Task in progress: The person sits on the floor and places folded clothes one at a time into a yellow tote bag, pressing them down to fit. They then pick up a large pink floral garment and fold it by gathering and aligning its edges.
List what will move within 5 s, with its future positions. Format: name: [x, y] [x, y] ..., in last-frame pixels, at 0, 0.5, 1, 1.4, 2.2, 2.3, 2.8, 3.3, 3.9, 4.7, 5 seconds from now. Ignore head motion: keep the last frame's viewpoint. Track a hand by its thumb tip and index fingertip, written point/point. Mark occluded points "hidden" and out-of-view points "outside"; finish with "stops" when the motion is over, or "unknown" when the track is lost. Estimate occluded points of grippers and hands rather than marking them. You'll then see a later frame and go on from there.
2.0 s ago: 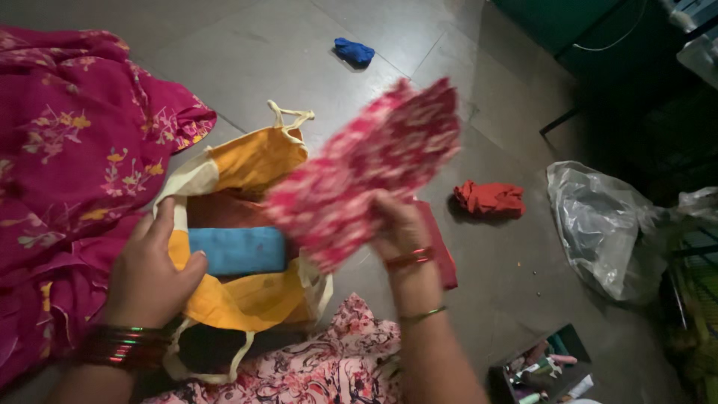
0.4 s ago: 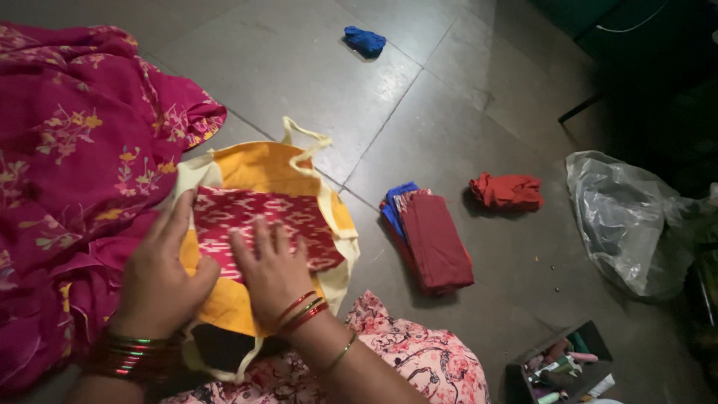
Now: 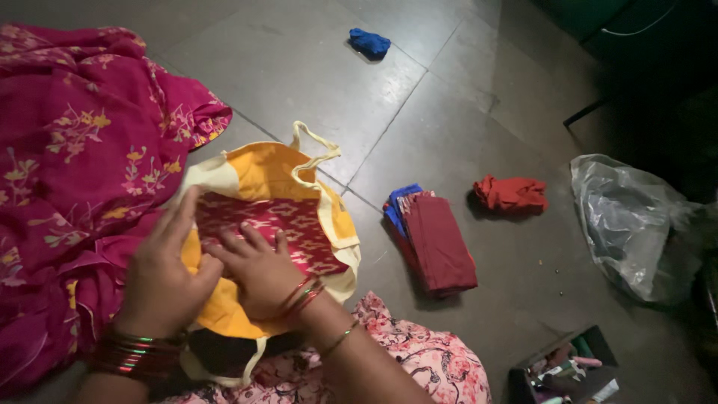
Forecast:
yellow tote bag: [267, 241] [255, 227] [262, 226] [270, 224] [253, 230] [254, 224] [249, 235] [248, 245] [252, 241] [260, 234] [271, 230]
red and white patterned cloth: [269, 232] [255, 222] [256, 226] [245, 230] [256, 233] [230, 227] [255, 243] [254, 247] [248, 246] [258, 241] [258, 241]
left hand: [207, 250]/[187, 183] [316, 253]/[318, 224] [294, 262]/[305, 264] [287, 272]/[285, 225] [279, 272]/[277, 216] [272, 287]/[275, 224] [243, 258]/[249, 229] [239, 223]/[220, 210] [219, 291]/[207, 237] [193, 255]/[177, 209] [196, 258]/[185, 205]
right hand: [239, 289]/[212, 242] [353, 252]/[370, 215] [382, 224]/[373, 205] [376, 227]/[363, 207] [368, 226]/[368, 184] [324, 232]/[316, 192] [272, 271]/[281, 218] [282, 284]/[281, 224] [281, 288]/[282, 222] [343, 220]/[330, 202] [459, 209]/[460, 199]

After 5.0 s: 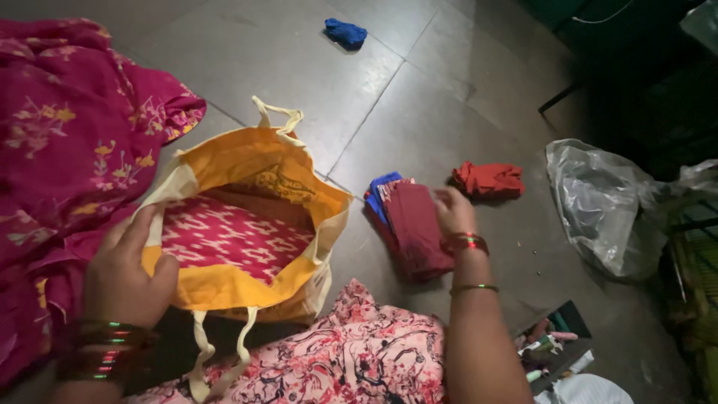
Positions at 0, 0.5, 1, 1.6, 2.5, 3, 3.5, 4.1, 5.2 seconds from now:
yellow tote bag: [245, 224] [242, 223] [243, 227] [218, 252] [241, 233] [239, 241] [241, 233] stops
folded maroon cloth: [417, 229] [412, 227] [407, 228] [292, 188] [236, 235] stops
shiny wavy-patterned cloth: [392, 187] [392, 187] [392, 187] [392, 187] [392, 187] [392, 187] [392, 187] [408, 224] [415, 165]
left hand: [168, 254]/[154, 202] [166, 254]/[149, 199] [166, 257]/[151, 201] [172, 258]/[155, 202] [176, 265]/[140, 199] stops
right hand: [437, 199]/[437, 189] [427, 236]/[443, 226] [423, 230]/[424, 228] [316, 207]/[312, 174] [230, 274]/[218, 223] [204, 297]/[198, 237] [222, 277]/[214, 232] [432, 225]/[432, 223] [414, 182]/[399, 170]

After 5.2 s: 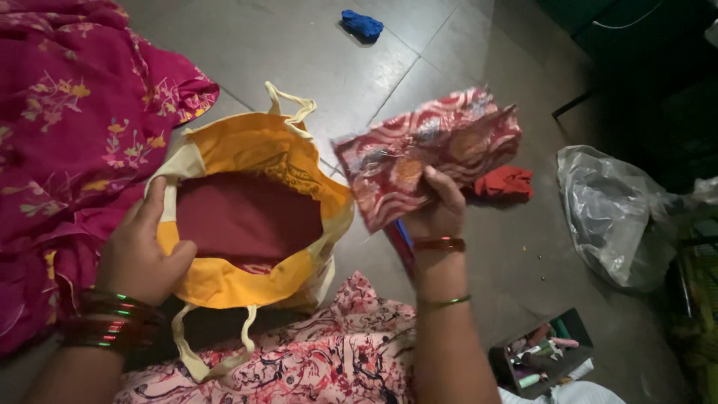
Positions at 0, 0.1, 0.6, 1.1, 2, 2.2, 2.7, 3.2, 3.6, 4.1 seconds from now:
shiny wavy-patterned cloth: [426, 157] [390, 155] [244, 207] [248, 216] [254, 214] [257, 215] [250, 215] [247, 218] [249, 210] [254, 219]
left hand: [187, 242]/[155, 175] [187, 242]/[155, 175] [189, 244]/[156, 176] [191, 241]/[157, 175] [195, 238]/[161, 175] [193, 237]/[162, 175] [194, 240]/[152, 177] [187, 236]/[151, 175] [190, 236]/[153, 174] [189, 227]/[174, 182]
right hand: [425, 174]/[410, 162] [397, 173]/[375, 172] [272, 221]/[254, 173] [234, 267]/[223, 205] [191, 243]/[196, 190] [191, 247]/[198, 190] [185, 244]/[198, 185] [216, 234]/[249, 182] [200, 239]/[226, 182] [186, 255]/[190, 203]

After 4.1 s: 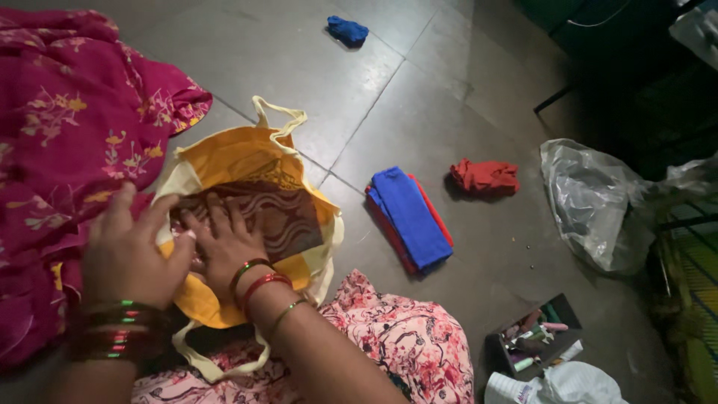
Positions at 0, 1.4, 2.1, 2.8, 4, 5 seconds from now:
folded dark blue cloth: [411, 218] [411, 218] [399, 217] [398, 221] [341, 198] [241, 231]
left hand: [188, 234]/[171, 192] [183, 251]/[151, 210] [183, 253]/[152, 207] [185, 255]/[154, 211] [182, 245]/[153, 200] [175, 246]/[153, 194]
right hand: [185, 263]/[186, 211] [399, 187]/[398, 182] [407, 235]/[429, 224] [401, 238]/[423, 224] [374, 191]/[372, 171] [232, 254]/[234, 244]

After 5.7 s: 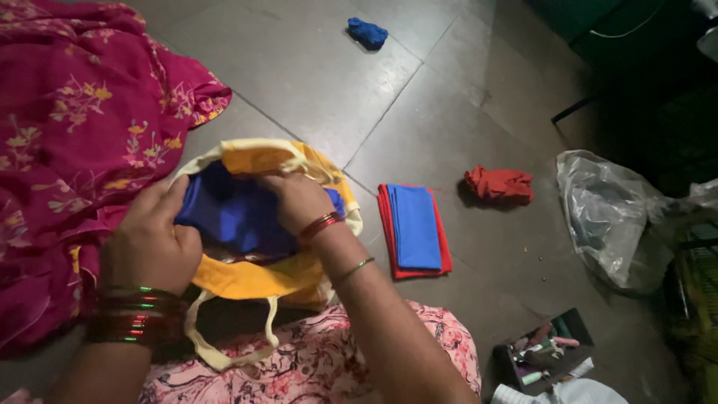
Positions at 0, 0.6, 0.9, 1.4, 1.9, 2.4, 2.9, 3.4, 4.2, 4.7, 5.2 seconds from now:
folded dark blue cloth: [249, 213] [260, 214] [260, 214] [281, 219] [249, 219] [251, 219] [255, 217] [269, 216] stops
folded light blue cloth: [415, 228] [415, 228] [415, 228] [415, 228] [415, 228] [415, 228] [415, 228] [415, 228] [403, 222] [398, 220] [408, 213]
left hand: [180, 223]/[184, 176] [185, 228]/[188, 170] [188, 224]/[186, 165] [192, 231]/[179, 157] [196, 228]/[214, 186] [198, 231]/[196, 183] [214, 240]/[196, 194] [209, 243]/[186, 188] [209, 238]/[189, 180] stops
right hand: [270, 202]/[258, 184] [340, 168]/[345, 170] [326, 160]/[321, 153] [196, 236]/[194, 188] [254, 268]/[274, 186] [251, 274]/[272, 186] [251, 270]/[275, 183] [403, 190]/[395, 184] [402, 237]/[425, 229] [412, 224]/[426, 220] [367, 245]/[395, 228]

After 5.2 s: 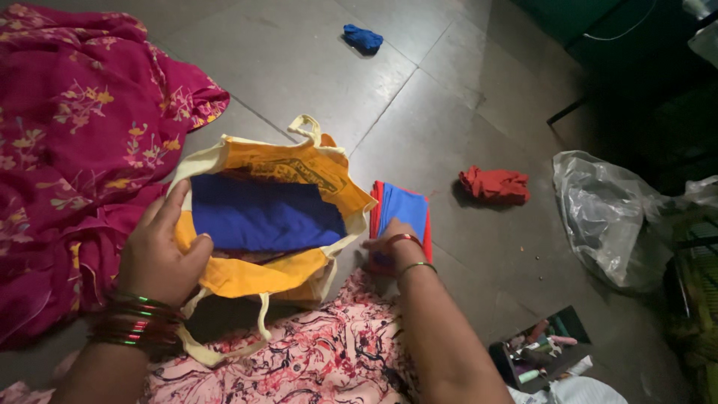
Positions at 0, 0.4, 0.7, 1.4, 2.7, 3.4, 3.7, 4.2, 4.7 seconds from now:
folded light blue cloth: [404, 213] [404, 212] [402, 215] [402, 210] [258, 225] [257, 210] [260, 205] stops
folded bright red cloth: [378, 241] [382, 236] [383, 236] [394, 232] stops
left hand: [204, 236]/[183, 180] [205, 234]/[182, 178] [204, 233]/[181, 178] [201, 232]/[180, 178] [211, 239]/[178, 175] [188, 229]/[158, 167] [187, 229]/[158, 168] [192, 229]/[164, 166] [197, 234]/[169, 168]
right hand: [366, 247]/[393, 230] [384, 242]/[395, 226] [404, 232]/[408, 215] [405, 218]/[412, 220] [263, 172]/[263, 179] [205, 249]/[206, 174] [223, 244]/[193, 199] [207, 233]/[190, 188] [190, 230]/[183, 184]

